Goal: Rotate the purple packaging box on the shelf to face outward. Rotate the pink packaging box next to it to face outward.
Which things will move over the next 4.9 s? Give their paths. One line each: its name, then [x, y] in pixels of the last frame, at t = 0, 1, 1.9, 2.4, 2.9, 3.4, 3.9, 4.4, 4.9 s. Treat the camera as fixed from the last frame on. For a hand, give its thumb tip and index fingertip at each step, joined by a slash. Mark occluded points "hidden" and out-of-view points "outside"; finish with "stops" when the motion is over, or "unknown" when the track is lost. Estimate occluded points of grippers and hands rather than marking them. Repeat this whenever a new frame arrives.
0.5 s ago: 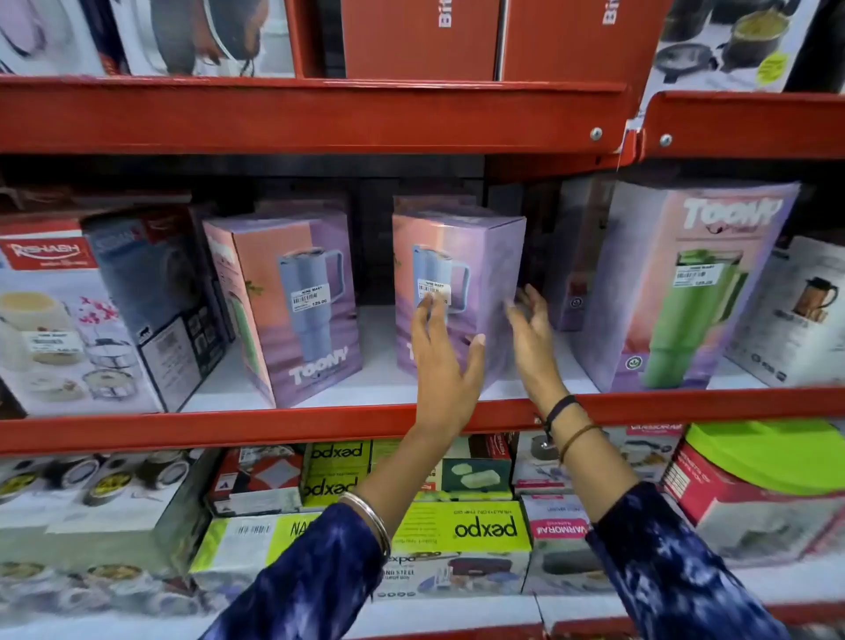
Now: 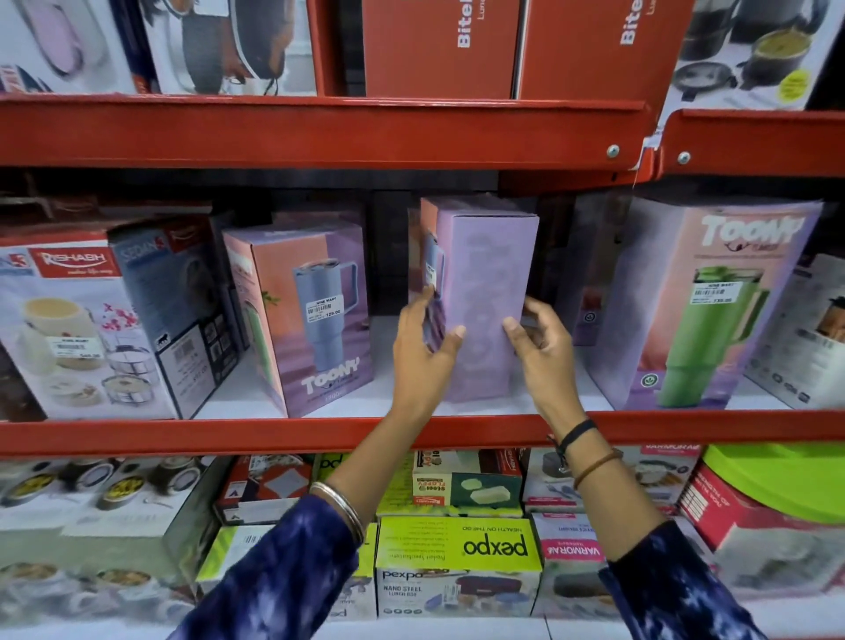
purple Toony tumbler box: [477, 300] [462, 311] stops
left hand: [465, 327]/[437, 287] [466, 339]/[439, 312] [398, 295]/[402, 291] [268, 323]/[306, 299] [241, 319]/[249, 297] [254, 313]/[251, 295] [247, 311]/[247, 302] [210, 287]/[261, 286] [198, 300]/[254, 296]
right hand: [506, 319]/[511, 298] [541, 279]/[524, 282] [545, 299]/[506, 309] [385, 328]/[381, 305] [257, 337]/[305, 315] [327, 295]/[348, 293] [361, 313]/[369, 302] [293, 337]/[325, 314] [355, 303]/[365, 301]

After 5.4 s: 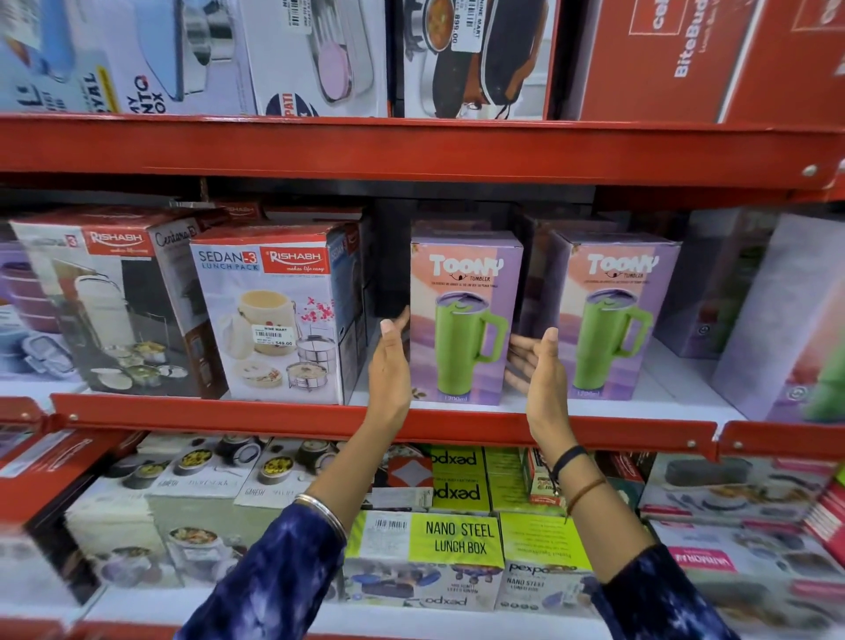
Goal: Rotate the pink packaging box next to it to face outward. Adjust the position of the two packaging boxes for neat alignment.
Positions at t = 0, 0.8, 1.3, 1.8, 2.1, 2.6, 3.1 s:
purple Toony tumbler box: [607, 315] [607, 315] [607, 315] [613, 323] [628, 331] [644, 336] [664, 336]
left hand: [390, 317]/[412, 301] [442, 364]/[425, 329] [588, 341]/[563, 310] [566, 331]/[556, 316] [582, 346]/[567, 322] [601, 356]/[570, 331] [605, 27]/outside
right hand: [549, 332]/[509, 337] [587, 362]/[536, 356] [723, 331]/[684, 325] [724, 329]/[659, 329] [742, 346]/[672, 345] [742, 356]/[677, 351] [695, 89]/[729, 23]

